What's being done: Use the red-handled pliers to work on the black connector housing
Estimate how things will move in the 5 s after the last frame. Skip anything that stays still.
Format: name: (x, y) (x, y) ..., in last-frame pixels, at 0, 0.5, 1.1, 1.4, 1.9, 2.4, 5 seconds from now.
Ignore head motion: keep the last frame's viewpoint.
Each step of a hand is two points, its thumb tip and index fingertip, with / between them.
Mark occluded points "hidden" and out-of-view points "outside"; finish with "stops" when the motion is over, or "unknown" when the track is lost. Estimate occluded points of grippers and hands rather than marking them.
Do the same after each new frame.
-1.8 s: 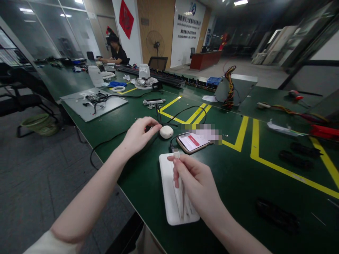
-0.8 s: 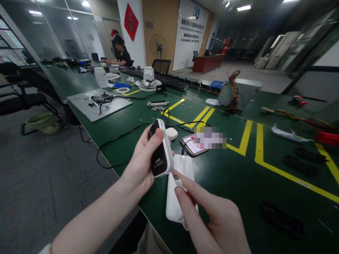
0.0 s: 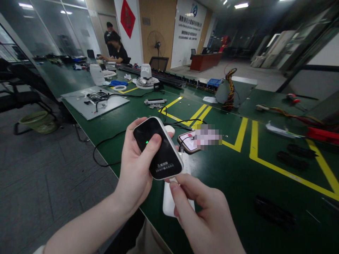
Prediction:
black-faced white pocket hotspot: (158, 148) (172, 155) (173, 164) (150, 147) (156, 135) (165, 117) (159, 122)
white power bank: (172, 195) (172, 195) (166, 190) (149, 161) (152, 148) (162, 127) (153, 133)
short white charging cable: (174, 183) (178, 220) (158, 209) (121, 172) (131, 162) hidden (144, 135)
smartphone with lit screen: (195, 140) (195, 140) (195, 140) (195, 140) (195, 140) (200, 139) (206, 164)
white earbud case: (169, 131) (169, 131) (169, 131) (169, 131) (166, 126) (170, 112) (166, 114)
left hand: (161, 131)/(147, 121) (183, 148)/(170, 126) (181, 172)/(174, 145) (155, 161)/(157, 132) (159, 147)/(158, 123) (177, 128)/(171, 108) (206, 195)/(189, 145)
right hand: (171, 182)/(165, 192) (179, 184)/(177, 209) (178, 210)/(173, 179) (176, 181)/(167, 163) (202, 171)/(193, 159) (227, 154)/(230, 140) (232, 160)/(225, 153)

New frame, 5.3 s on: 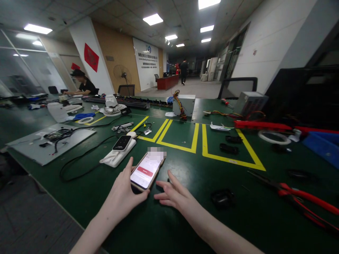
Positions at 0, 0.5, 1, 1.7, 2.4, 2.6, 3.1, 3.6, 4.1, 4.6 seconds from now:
smartphone with lit screen: (148, 169) (143, 149) (149, 147) (142, 151) stops
red-handled pliers: (283, 189) (286, 192) (285, 196) (282, 195) (278, 217) (276, 217) (277, 219) (276, 219) (275, 220) (280, 215)
black connector housing: (222, 198) (222, 198) (222, 198) (226, 202) (227, 206) (226, 206) (227, 207) (226, 205) (227, 207) (229, 206)
left hand: (146, 187)/(133, 157) (141, 160)/(132, 141) (151, 168)/(152, 156) (227, 210)/(234, 200) (231, 212)/(241, 202) (230, 212)/(241, 205) (230, 213)/(241, 205) (229, 212)/(240, 205) (233, 215)/(242, 205) (230, 214)/(240, 204)
right hand: (163, 182)/(169, 171) (288, 206)/(285, 182) (296, 210)/(297, 189) (298, 211)/(296, 186) (297, 229)/(286, 205) (297, 231)/(285, 206) (290, 231)/(283, 208) (287, 232)/(283, 208) (290, 232)/(287, 210) (295, 228)/(292, 204)

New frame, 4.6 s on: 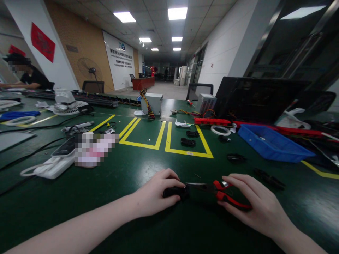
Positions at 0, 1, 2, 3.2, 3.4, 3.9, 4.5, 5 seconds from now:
red-handled pliers: (218, 190) (201, 219) (216, 189) (212, 194) (212, 196) (211, 194) (212, 191) (212, 191)
left hand: (178, 200)/(187, 187) (227, 240)/(228, 244) (179, 200)/(185, 181) (177, 198)/(184, 182) (175, 195)/(186, 183) (175, 194)/(189, 182) (175, 191)/(188, 180) (175, 191)/(188, 179)
right hand: (224, 197)/(222, 178) (212, 219)/(204, 193) (221, 198)/(218, 177) (220, 202)/(215, 184) (220, 202)/(216, 185) (217, 203)/(212, 188) (216, 201)/(212, 185) (221, 197)/(216, 181)

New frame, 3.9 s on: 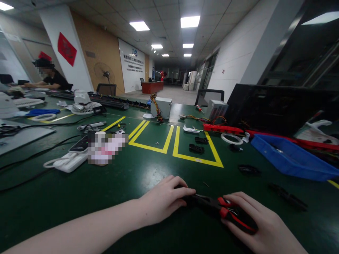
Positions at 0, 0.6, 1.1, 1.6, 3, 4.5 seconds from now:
red-handled pliers: (221, 206) (222, 203) (222, 203) (227, 203) (224, 213) (227, 211)
black connector housing: (189, 198) (190, 196) (189, 196) (192, 200) (186, 208) (186, 204)
left hand: (183, 202)/(199, 191) (183, 198)/(197, 188) (183, 199)/(197, 188) (185, 201)/(196, 196) (192, 224)/(194, 203) (194, 214)/(197, 198)
right hand: (227, 217)/(223, 200) (226, 214)/(223, 197) (233, 211)/(228, 193) (235, 210)/(226, 189) (224, 222)/(222, 207) (226, 218)/(226, 201)

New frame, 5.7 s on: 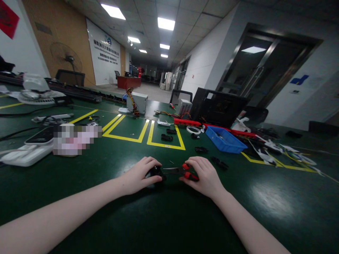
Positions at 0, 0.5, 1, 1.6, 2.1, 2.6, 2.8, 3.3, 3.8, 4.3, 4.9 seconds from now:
red-handled pliers: (185, 171) (185, 175) (180, 176) (179, 177) (180, 177) stops
left hand: (161, 178)/(164, 167) (159, 178)/(162, 173) (160, 186)/(164, 182) (159, 190)/(163, 185) (159, 188)/(164, 182) (159, 186)/(163, 179) (161, 188)/(166, 171) (162, 189)/(165, 173) (163, 184)/(164, 169) stops
right hand: (182, 176)/(185, 164) (192, 171)/(184, 165) (183, 174)/(181, 174) (184, 176)/(180, 173) (183, 177)/(181, 174) (183, 178)/(181, 175) (183, 178)/(182, 176) (183, 178)/(182, 176) (183, 178)/(182, 177) (182, 177)/(181, 175) (183, 177)/(181, 175)

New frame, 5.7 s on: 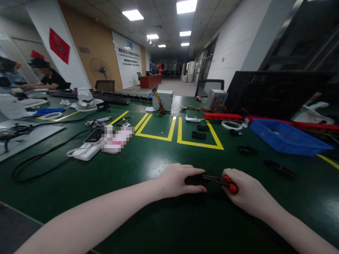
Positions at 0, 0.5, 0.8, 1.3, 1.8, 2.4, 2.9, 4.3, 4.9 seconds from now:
red-handled pliers: (225, 182) (224, 191) (226, 187) (224, 186) (222, 187) (224, 185) (225, 187) (227, 184) (233, 175)
black connector housing: (195, 180) (193, 191) (193, 181) (200, 181) (199, 187) (195, 181) (200, 186) stops
left hand: (206, 192)/(206, 171) (200, 206)/(208, 190) (200, 196)/(206, 160) (200, 173)/(197, 157) (212, 203)/(216, 180) (205, 192)/(206, 180) (209, 200)/(213, 178) (210, 199)/(204, 183) (205, 196)/(202, 181)
right hand: (225, 185)/(227, 186) (228, 187)/(225, 187) (228, 183)/(227, 185) (227, 187)/(226, 186) (225, 188)/(224, 187) (225, 188)/(226, 188) (227, 189)/(226, 189) (228, 186)/(228, 187) (233, 177)/(233, 174)

